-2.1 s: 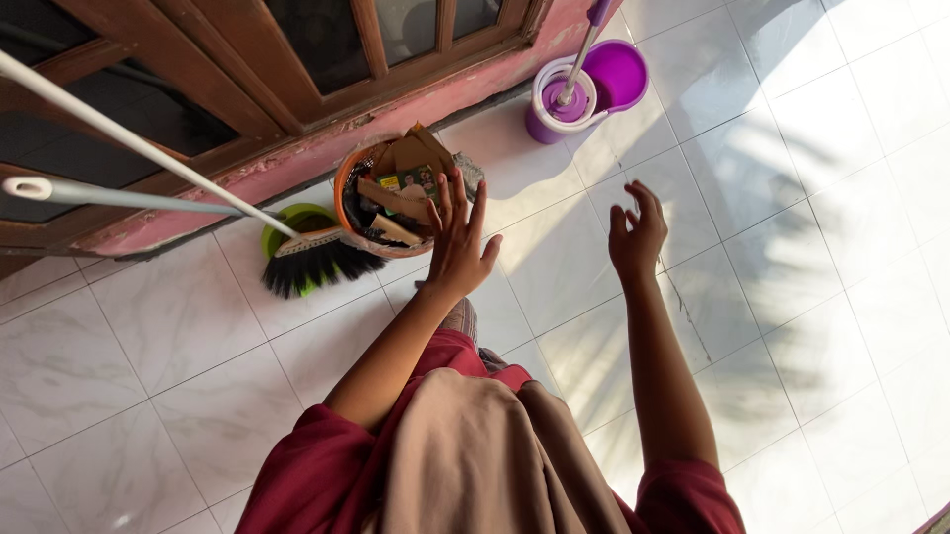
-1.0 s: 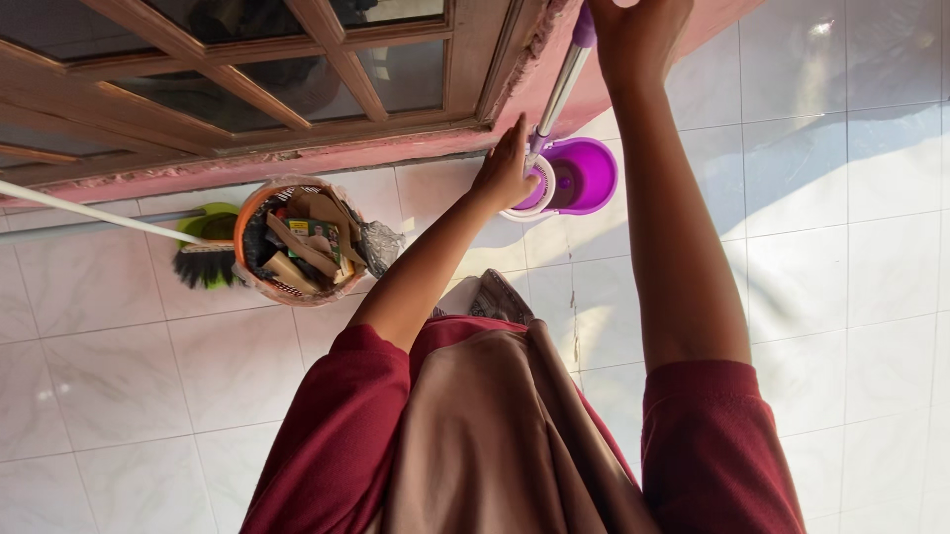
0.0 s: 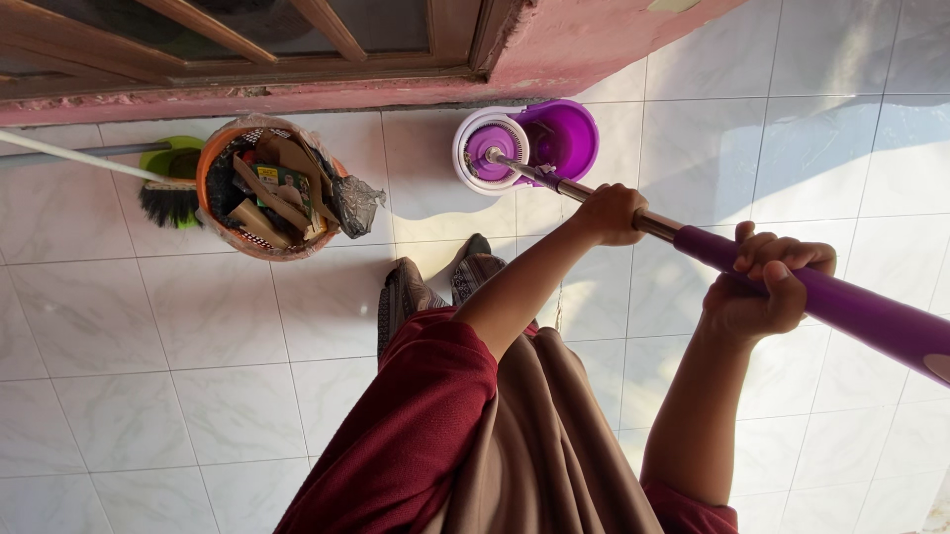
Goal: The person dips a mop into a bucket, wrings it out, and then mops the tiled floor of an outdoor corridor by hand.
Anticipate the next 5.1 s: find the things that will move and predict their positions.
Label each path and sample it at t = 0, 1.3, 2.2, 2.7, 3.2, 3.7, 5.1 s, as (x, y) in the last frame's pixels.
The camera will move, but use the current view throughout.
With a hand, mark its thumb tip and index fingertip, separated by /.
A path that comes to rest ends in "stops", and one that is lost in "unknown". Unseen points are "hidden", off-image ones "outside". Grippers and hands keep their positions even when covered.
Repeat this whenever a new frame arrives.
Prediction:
purple spin mop: (653, 224) (349, 309) (452, 295) (526, 318) (561, 270) (509, 210) (494, 163)
purple mop bucket with white spinner: (525, 147) (445, 152) stops
left hand: (636, 223)/(629, 226) (405, 240)/(369, 174) (402, 238)/(387, 196) (442, 167)/(452, 175) (406, 183)/(381, 140) (369, 235)/(315, 189) unknown
right hand: (779, 263)/(796, 261) (415, 249)/(442, 238) (654, 331)/(650, 311) (793, 451)/(773, 436) (926, 336)/(881, 340) (599, 149)/(624, 146) (542, 159)/(542, 149)

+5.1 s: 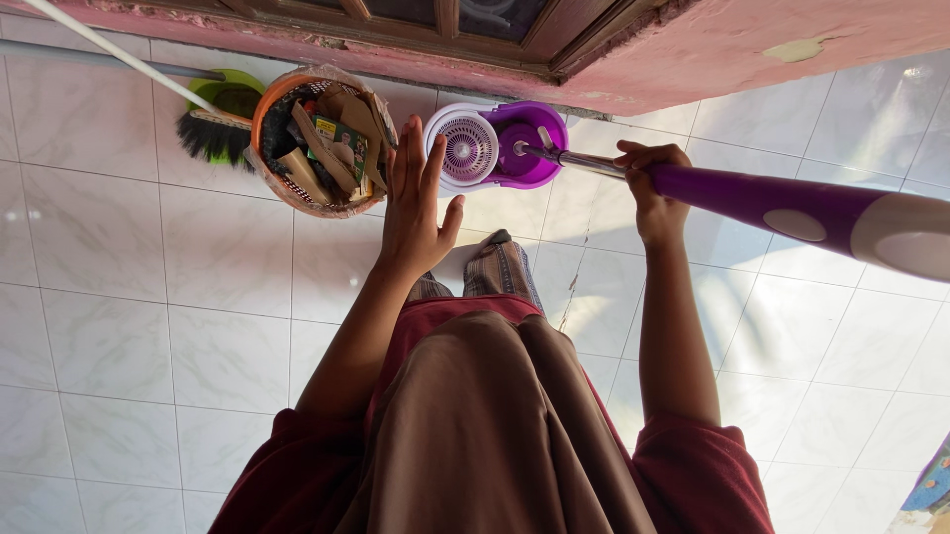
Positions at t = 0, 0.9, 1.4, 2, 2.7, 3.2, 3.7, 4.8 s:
purple spin mop: (612, 168) (585, 181) (570, 183) (558, 186) (541, 183) (543, 169) (619, 167) hidden
right hand: (633, 173)/(638, 164) (596, 195)/(599, 189) (579, 200)/(581, 192) (561, 207)/(564, 198) (536, 194)/(542, 186) (539, 180)/(547, 170) (669, 147)/(681, 150) unknown

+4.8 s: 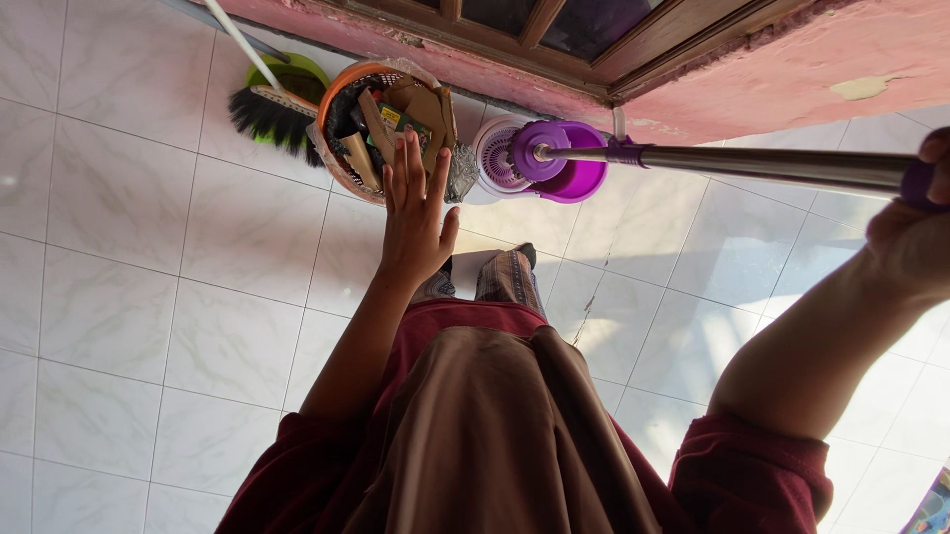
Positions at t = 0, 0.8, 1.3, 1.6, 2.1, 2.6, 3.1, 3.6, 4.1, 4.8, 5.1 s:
purple spin mop: hidden (645, 154) (611, 144) (609, 135) (602, 148) (568, 170) (550, 191) (597, 146) (584, 161) (566, 183) (554, 182)
left hand: (456, 208)/(443, 149) (416, 229)/(393, 174) (414, 231)/(391, 175) (414, 232)/(392, 177) (447, 225)/(434, 169) (439, 226)/(424, 167) (426, 228)/(410, 170) (473, 225)/(465, 164) (472, 218)/(461, 157) (468, 216)/(460, 152) (461, 225)/(448, 163)

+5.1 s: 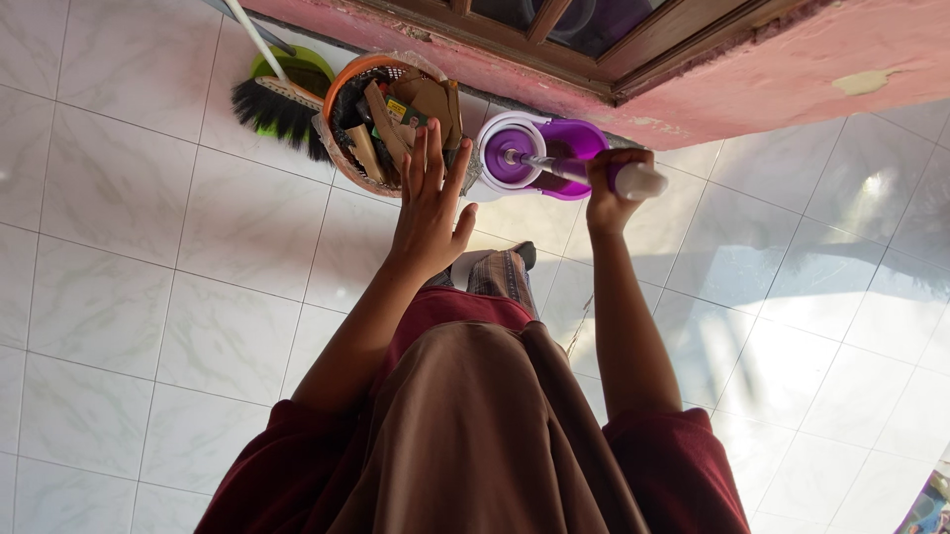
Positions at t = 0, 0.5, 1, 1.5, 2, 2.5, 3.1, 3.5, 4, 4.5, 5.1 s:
purple spin mop: (564, 169) (624, 148) (596, 132) (577, 147) (586, 141) (607, 147) (560, 150) (566, 146) (625, 172) (646, 279) (577, 425)
left hand: (474, 206)/(465, 141) (487, 206)/(485, 142) (486, 194)/(486, 127) (482, 194)/(482, 123) (479, 199)/(477, 133) (489, 208)/(487, 141) (450, 205)/(439, 137) (449, 199)/(437, 131) (493, 211)/(501, 153) (530, 251)/(545, 188) (520, 363)/(522, 311)
right hand: (589, 164)/(617, 162) (863, 33)/(896, 42) (679, 62)/(718, 60) (616, 129)/(645, 122) (684, 75)/(718, 75) (826, 28)/(896, 16) (600, 136)/(628, 133) (628, 124)/(664, 126) (907, 125)/(931, 144) (941, 389)/(909, 400) outside

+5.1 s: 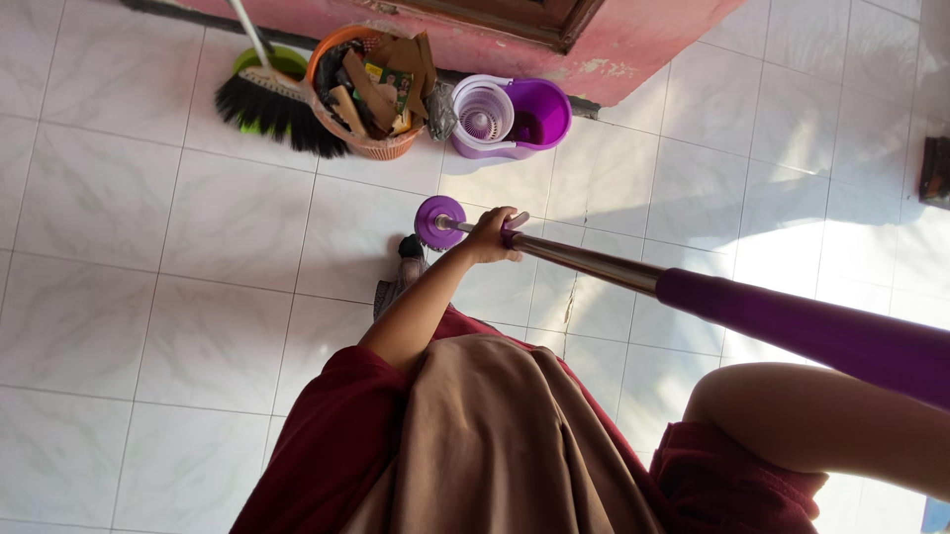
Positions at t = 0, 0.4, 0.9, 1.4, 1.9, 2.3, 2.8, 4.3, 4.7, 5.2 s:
purple spin mop: (586, 261) (473, 278) (58, 405) outside outside outside outside outside outside outside
left hand: (521, 261)/(514, 214) (409, 282)/(395, 265) (175, 331)/(155, 330) outside outside outside outside outside outside outside
right hand: (893, 241)/(891, 246) (779, 203)/(786, 185) (35, 453)/outside outside outside outside outside unknown

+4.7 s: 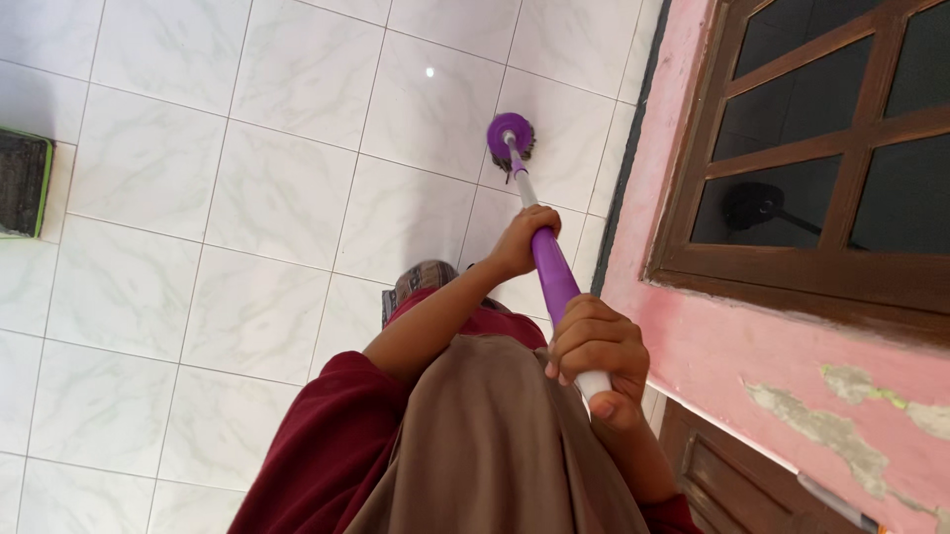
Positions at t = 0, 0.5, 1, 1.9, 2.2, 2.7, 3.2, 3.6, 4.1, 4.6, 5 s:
purple spin mop: (531, 205) (494, 49) outside outside outside outside outside outside outside outside outside
left hand: (554, 245)/(551, 237) (524, 114)/(522, 103) (627, 11)/outside outside outside outside outside outside outside outside outside
right hand: (600, 404)/(566, 377) (708, 120)/(661, 148) outside outside outside outside outside outside outside outside outside

